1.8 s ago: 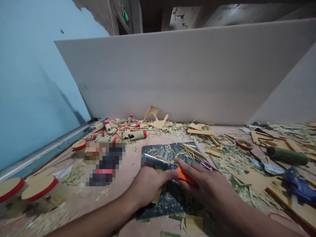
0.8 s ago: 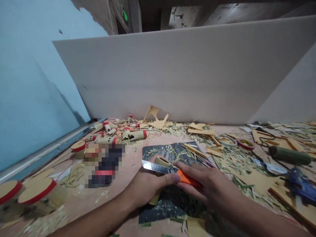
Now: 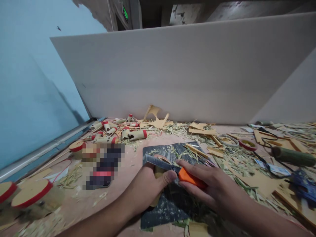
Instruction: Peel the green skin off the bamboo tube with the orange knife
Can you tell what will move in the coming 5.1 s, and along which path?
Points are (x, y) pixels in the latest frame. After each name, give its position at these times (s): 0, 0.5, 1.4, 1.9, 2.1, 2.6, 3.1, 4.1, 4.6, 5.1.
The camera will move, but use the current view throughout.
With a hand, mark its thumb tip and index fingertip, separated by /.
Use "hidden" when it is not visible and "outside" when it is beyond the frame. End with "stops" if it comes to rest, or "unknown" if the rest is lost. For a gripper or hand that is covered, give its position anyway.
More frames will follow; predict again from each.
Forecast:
short peeled bamboo tube: (159, 179) (159, 174) (160, 173) (158, 180) (159, 181) (161, 182) (161, 182) (160, 177) (158, 178) (161, 173)
orange utility knife: (185, 175) (185, 172) (186, 170) (199, 173) (198, 174) (194, 153) (186, 175) (186, 179) (189, 165) (186, 174)
left hand: (178, 170)/(175, 165) (179, 169)/(170, 169) (178, 165)/(169, 169) (165, 153)/(168, 165) (169, 162)/(168, 169) (182, 180)/(171, 171) (182, 172)/(177, 168) (182, 177)/(174, 170) (177, 166)/(168, 165) (183, 178)/(174, 161)
right hand: (184, 182)/(174, 163) (185, 179)/(176, 160) (185, 177)/(177, 159) (190, 153)/(181, 168) (189, 155)/(179, 177) (191, 155)/(188, 166) (183, 184)/(176, 166) (184, 184)/(177, 164) (186, 173)/(181, 157) (182, 184)/(176, 162)

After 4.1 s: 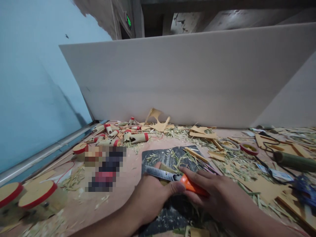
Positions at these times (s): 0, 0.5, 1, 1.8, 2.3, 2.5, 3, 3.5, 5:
short peeled bamboo tube: (161, 180) (160, 182) (162, 176) (162, 179) (157, 183) (157, 181) (158, 176) (171, 170) (159, 174)
orange utility knife: (187, 182) (191, 169) (187, 178) (192, 167) (191, 181) (190, 184) (195, 165) (196, 169) (198, 165)
left hand: (184, 180)/(175, 173) (178, 170)/(169, 169) (184, 181)/(175, 165) (178, 167)/(169, 163) (157, 151)/(169, 173) unknown
right hand: (185, 188)/(178, 168) (187, 176)/(182, 160) (184, 188)/(177, 166) (188, 172)/(185, 157) (185, 169)/(188, 190) (183, 167)/(186, 185) (188, 161)/(189, 174) (183, 166)/(189, 178) (194, 155)/(182, 164)

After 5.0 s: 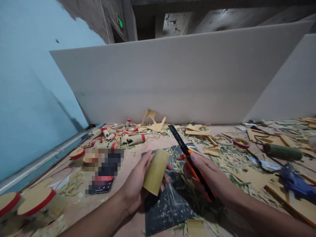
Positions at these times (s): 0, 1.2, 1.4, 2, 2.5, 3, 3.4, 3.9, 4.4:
short peeled bamboo tube: (156, 172) (160, 176) (160, 176) (167, 171) (169, 170) (154, 175) (154, 173) (164, 191) (175, 176)
orange utility knife: (191, 161) (181, 179) (181, 175) (190, 156) (197, 150) (197, 151) (200, 154) (217, 160) (217, 160)
left hand: (156, 150)/(169, 163) (180, 176)/(171, 160) (178, 170)/(170, 164) (176, 180)/(175, 160) (160, 153)/(162, 148) (153, 152)/(164, 153) (154, 150)/(166, 165) (164, 161)/(176, 176) (163, 158)/(164, 155)
right hand: (188, 152)/(178, 162) (180, 188)/(170, 169) (180, 179)/(174, 162) (187, 159)/(186, 159) (202, 154)/(194, 146) (205, 157)/(193, 145) (192, 155)/(189, 142) (179, 217)/(168, 162) (183, 196)/(172, 158)

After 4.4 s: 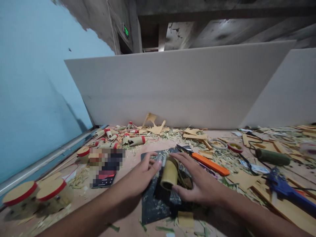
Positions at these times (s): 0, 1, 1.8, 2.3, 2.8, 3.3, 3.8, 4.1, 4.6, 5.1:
short peeled bamboo tube: (169, 174) (187, 167) (210, 148) (216, 145) (220, 146) (210, 145) (186, 168) (176, 168) (170, 175) (174, 172)
dark sandpaper sheet: (167, 184) (166, 180) (170, 158) (192, 161) (235, 168) (162, 187) (168, 192) (168, 192) (164, 191) (163, 193)
left hand: (159, 157)/(160, 155) (158, 154)/(156, 150) (150, 128)/(148, 133) unknown
right hand: (175, 191)/(168, 157) (187, 174)/(182, 158) (206, 149)/(208, 142) (210, 146)/(212, 140) (210, 146)/(212, 141) (209, 146)/(210, 140) (189, 181)/(181, 161) (179, 180)/(172, 161) (170, 186)/(165, 167) (171, 188)/(166, 170)

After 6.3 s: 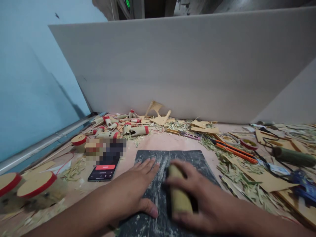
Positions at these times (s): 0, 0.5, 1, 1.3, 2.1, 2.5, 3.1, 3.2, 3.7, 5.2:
short peeled bamboo tube: (180, 193) (182, 178) (186, 162) (179, 206) (179, 200) (189, 157) (178, 186) (179, 173) (182, 179) (189, 157)
dark sandpaper sheet: (169, 192) (171, 194) (173, 196) (170, 198) (169, 195) (174, 194) (173, 197) (173, 197) (173, 196) (175, 182)
left hand: (158, 220)/(160, 166) (159, 219)/(161, 166) (159, 218)/(161, 165) (157, 221)/(159, 166) (157, 220)/(160, 167) (157, 219)/(159, 166) (157, 223)/(160, 167) (157, 223)/(161, 167) (158, 224)/(160, 168) (144, 210)/(149, 156)
right hand: (180, 207)/(168, 175) (181, 204)/(170, 175) (179, 194)/(170, 169) (185, 221)/(169, 186) (184, 211)/(170, 179) (180, 191)/(172, 168) (180, 204)/(167, 174) (177, 197)/(167, 169) (182, 203)/(170, 176) (188, 172)/(181, 147)

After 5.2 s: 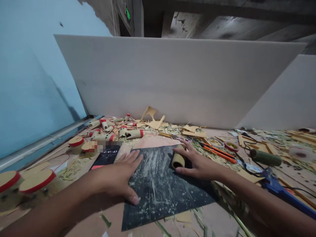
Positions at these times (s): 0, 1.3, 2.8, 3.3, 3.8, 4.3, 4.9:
short peeled bamboo tube: (179, 159) (168, 170) (168, 177) (177, 155) (190, 140) (178, 161) (175, 174)
dark sandpaper sheet: (165, 180) (179, 180) (179, 181) (180, 180) (168, 175) (168, 176) (164, 179)
left hand: (136, 206)/(143, 158) (146, 208)/(152, 163) (147, 209)/(152, 163) (146, 208)/(151, 163) (135, 187)/(148, 161) (158, 173)/(158, 159) (158, 169)/(161, 158)
right hand: (177, 172)/(172, 149) (167, 198)/(159, 169) (168, 197)/(158, 176) (170, 181)/(163, 165) (187, 143)/(188, 135) (176, 172)/(172, 155) (172, 183)/(168, 169)

